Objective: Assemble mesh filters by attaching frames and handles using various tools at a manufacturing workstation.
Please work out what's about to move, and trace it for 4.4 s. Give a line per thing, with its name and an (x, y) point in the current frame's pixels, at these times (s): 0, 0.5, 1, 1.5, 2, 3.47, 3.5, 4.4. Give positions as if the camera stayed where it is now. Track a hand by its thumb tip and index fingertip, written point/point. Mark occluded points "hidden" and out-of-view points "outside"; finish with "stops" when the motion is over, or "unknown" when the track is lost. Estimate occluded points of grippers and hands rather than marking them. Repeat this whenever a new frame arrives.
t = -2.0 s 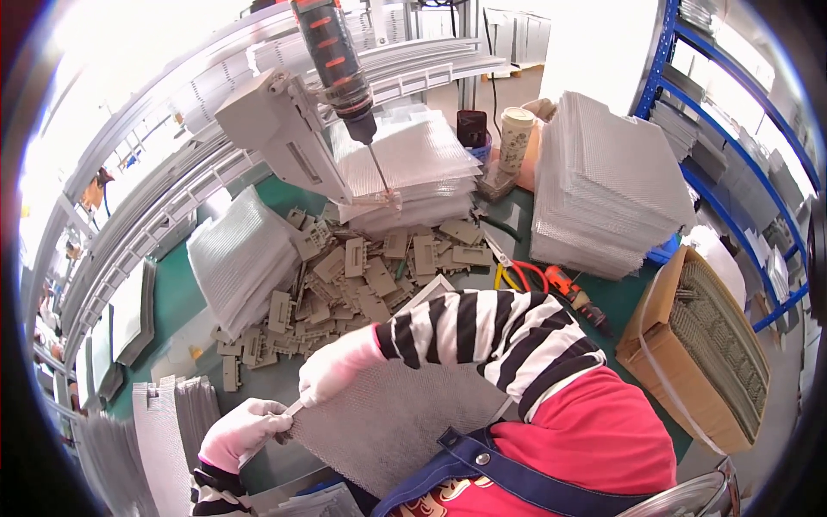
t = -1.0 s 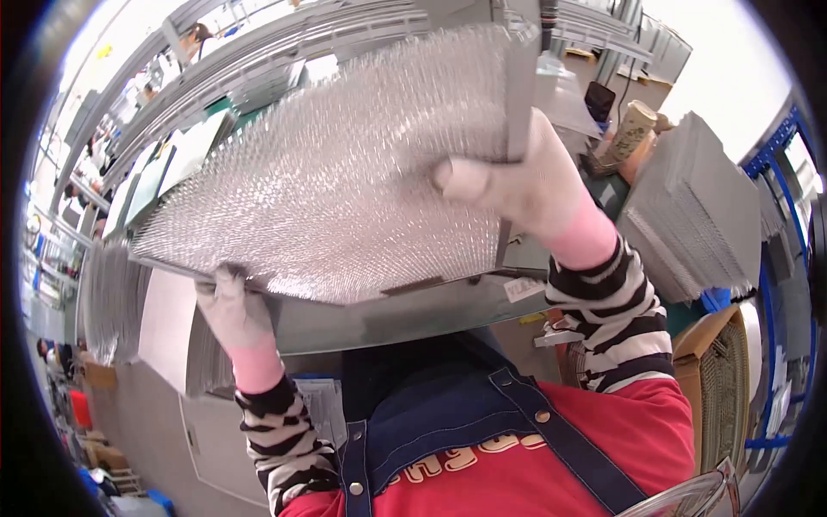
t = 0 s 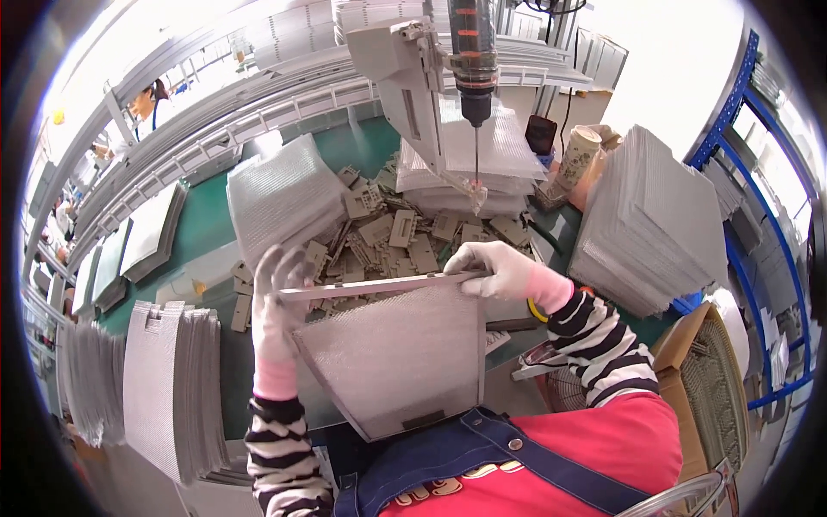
framed mesh filter: (394, 355) (407, 351) (399, 361) (405, 368) (408, 388) (270, 347) (274, 343) (275, 331)
small black-handled hammer: hidden hidden hidden hidden hidden (469, 324) (474, 317) (436, 328)
left hand: (269, 292)/(276, 245) (272, 249)/(289, 283) (332, 336)/(314, 311) (346, 327)/(327, 307) (355, 363)/(335, 336) (386, 318)/(357, 296) (390, 314)/(362, 292) (399, 304)/(361, 266)
right hand: (466, 292)/(449, 275) (391, 300)/(371, 286) (372, 319)/(362, 304) (375, 335)/(371, 326) (371, 371)/(374, 363) (463, 326)/(448, 307) (459, 318)/(443, 301) (438, 308)/(431, 301)

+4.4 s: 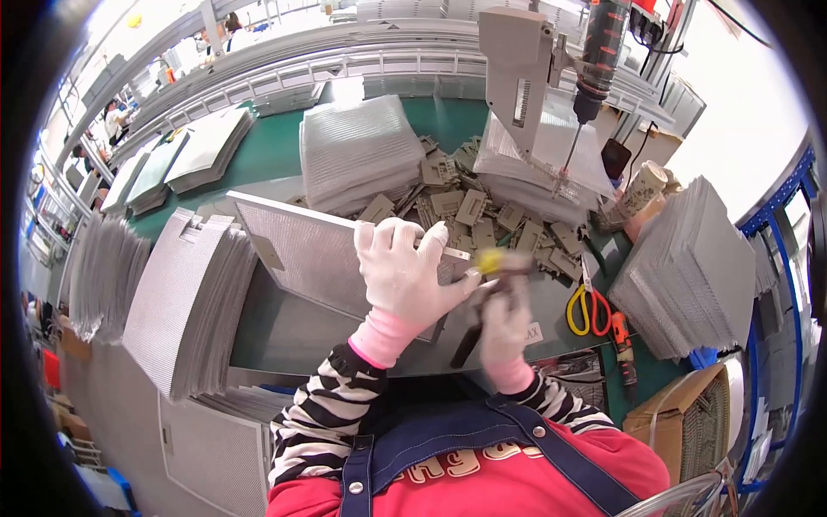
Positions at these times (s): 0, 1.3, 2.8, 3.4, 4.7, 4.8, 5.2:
framed mesh filter: (336, 262) (329, 280) (377, 252) (377, 250) (459, 349) (463, 353) (477, 361)
small black-handled hammer: (488, 304) (533, 301) hidden hidden hidden hidden hidden
electric screwdriver with screw feeder: (597, 67) (597, 67) (546, 111) (605, 150) (498, 111) (499, 120) (513, 132)
left hand: (464, 270)/(445, 222) (460, 296)/(444, 264) (517, 265)/(510, 259) (519, 286)/(509, 256) (460, 312)/(443, 283) (459, 313)/(444, 286) (484, 324)/(481, 302)
right hand: (497, 285)/(491, 277) (508, 308)/(494, 296) (599, 60)/(520, 46) (658, 108)/(589, 73) (537, 34)/(506, 35) (536, 38)/(502, 40) (544, 45)/(522, 38)

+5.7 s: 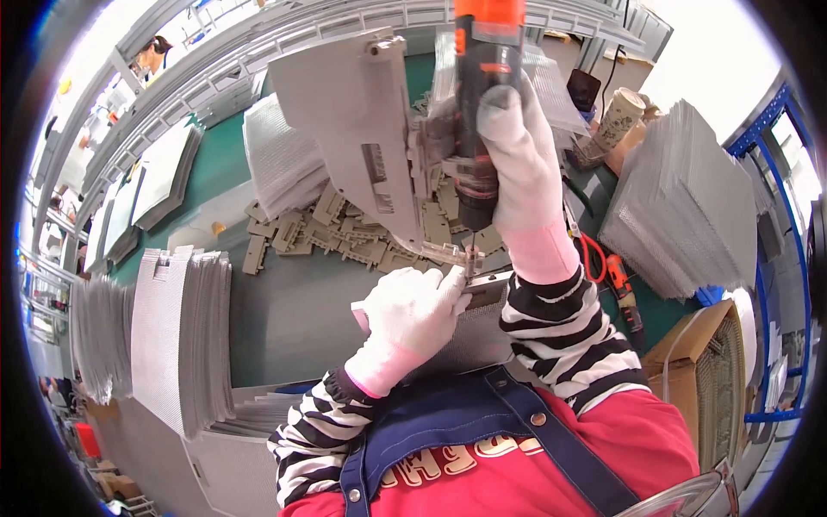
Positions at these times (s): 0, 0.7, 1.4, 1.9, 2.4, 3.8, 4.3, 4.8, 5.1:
framed mesh filter: (465, 339) (452, 327) (145, 457) (234, 498) stops
electric screwdriver with screw feeder: (478, 142) (497, 114) (497, 31) outside stops
notched mesh sheet: (158, 333) (158, 333) (158, 333) (158, 333) (162, 368) (137, 429) (323, 305) (328, 306) (327, 311)
thin mesh sheet: hidden hidden hidden hidden (470, 95) (491, 85) (495, 90) (618, 165) (760, 218)
left hand: (459, 298)/(457, 275) (439, 290)/(401, 261) (159, 516)/(160, 502) (188, 488)/(177, 502) (205, 251)/(186, 245) unknown
right hand: (483, 79)/(460, 55) (575, 46)/(481, 38) (568, 93)/(563, 81) (542, 94)/(551, 85) (564, 90)/(567, 70) (563, 83)/(547, 77) (564, 97)/(557, 83) (657, 179)/(666, 159) (735, 266)/(741, 251)

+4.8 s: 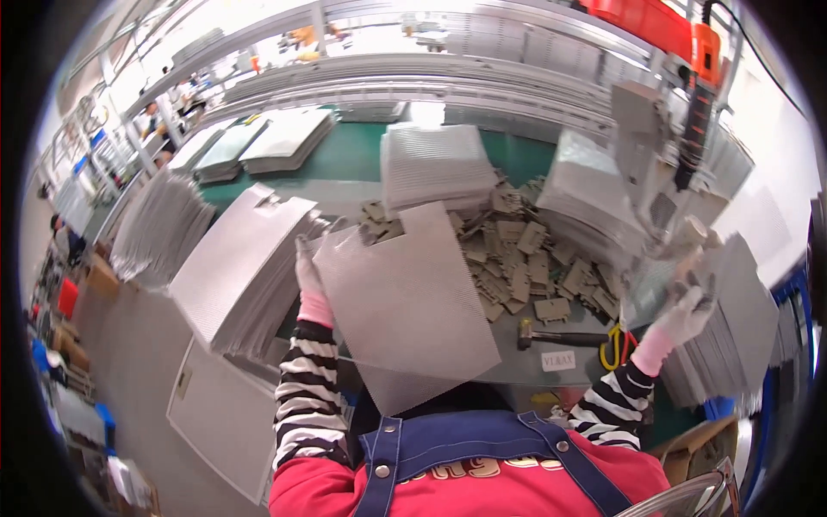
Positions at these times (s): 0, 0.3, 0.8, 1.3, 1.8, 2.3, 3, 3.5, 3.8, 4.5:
notched mesh sheet: (407, 310) (405, 312) (414, 308) (422, 316) (425, 331) (429, 331) (420, 334) (416, 311) (400, 314) (424, 316)
thin mesh sheet: (672, 271) (766, 315) (437, 323) (432, 325) hidden hidden hidden hidden hidden hidden
thin mesh sheet: (437, 158) (437, 158) (437, 158) (437, 158) (436, 158) (446, 158) (423, 335) (417, 310) hidden hidden
left hand: (296, 236)/(338, 224) (294, 233)/(342, 222) (307, 218)/(362, 205) (313, 218)/(364, 217) (325, 249)/(365, 242) (331, 251)/(371, 246) (322, 247)/(364, 240) (317, 227)/(356, 223) (286, 247)/(335, 230) (317, 231)/(375, 220)
right hand: (697, 288)/(708, 275) (742, 362)/(750, 354) (494, 307)/(488, 286) (489, 306)/(484, 287) (469, 172)/(487, 144) (500, 132)/(497, 129) (491, 334)/(480, 306) (488, 326)/(504, 290) (610, 247)/(618, 235) (648, 218)/(654, 212)

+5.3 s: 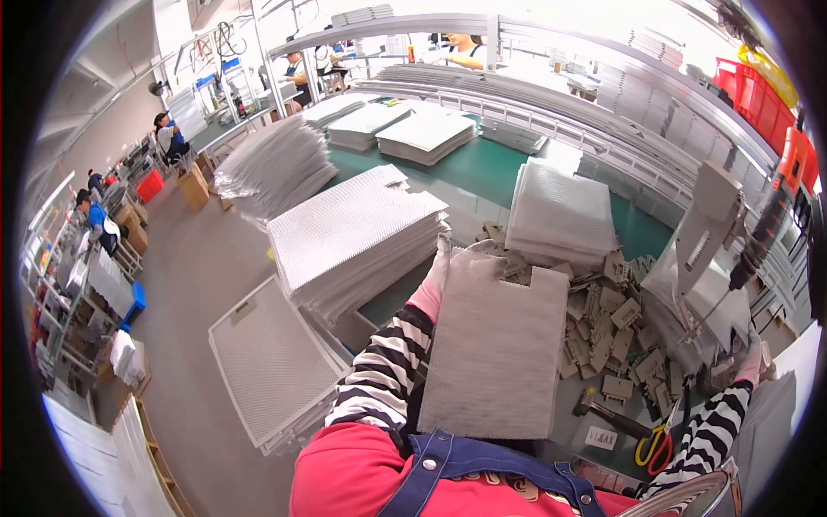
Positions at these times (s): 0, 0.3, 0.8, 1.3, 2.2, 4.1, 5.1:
notched mesh sheet: (494, 352) (495, 351) (496, 350) (504, 347) (498, 347) (513, 346) (517, 347)
thin mesh sheet: (695, 291) (696, 277) (694, 280) (713, 290) (718, 297) hidden hidden
left hand: (431, 234)/(492, 246) (435, 229)/(499, 242) (428, 236)/(486, 249) (420, 225)/(446, 231) (428, 234)/(465, 247) (495, 245)/(527, 275) (494, 233)/(534, 250)
right hand: (752, 325)/(747, 322) (742, 322)/(747, 316) (732, 298)/(730, 294) (727, 333)/(732, 318) (722, 348)/(732, 335) unknown

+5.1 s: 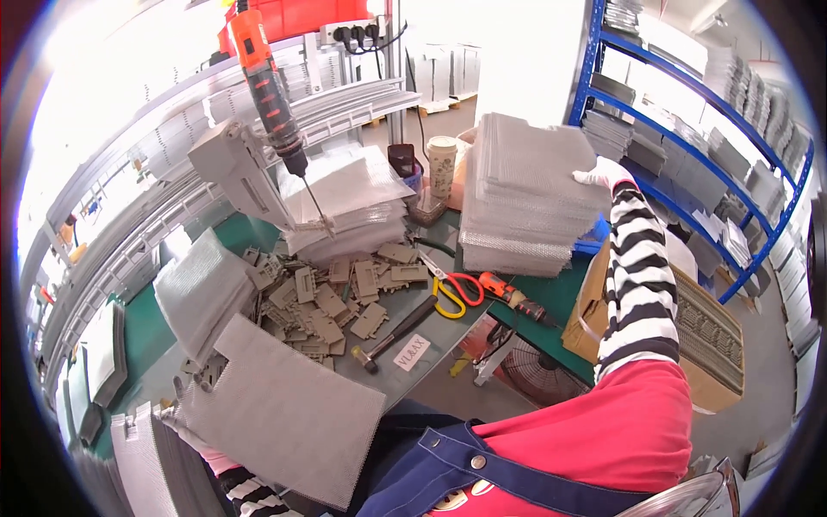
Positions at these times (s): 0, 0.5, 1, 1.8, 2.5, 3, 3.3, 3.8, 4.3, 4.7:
notched mesh sheet: (287, 411) (279, 412) (288, 413) (260, 415) (305, 392) (305, 402) (306, 408) (303, 402) (311, 406) (313, 404)
notched mesh sheet: (540, 158) (598, 143) (297, 410) (265, 419) (317, 402) (323, 408) (326, 411) (324, 408) (330, 408) (332, 406)
beige plastic handle: (368, 321) (368, 321) (368, 321) (368, 321) (368, 321) (380, 306) (344, 271) (256, 324) (256, 337) (263, 345)
left hand: (180, 382)/(200, 361) (163, 405)/(174, 368) (166, 409)/(183, 373) outside/(126, 451) (218, 440)/(240, 395) (233, 431)/(242, 399) (235, 435)/(232, 360) (220, 401)/(239, 351) (252, 375)/(245, 368) (251, 369)/(249, 364)
right hand: (572, 178)/(593, 157) (623, 126)/(621, 109) (358, 384)/(337, 356) (362, 411)/(346, 401) (387, 341)/(377, 338) (390, 313)/(382, 301) (353, 286)/(349, 281) (276, 313)/(278, 315) (268, 322)/(276, 324) (274, 325)/(278, 326)

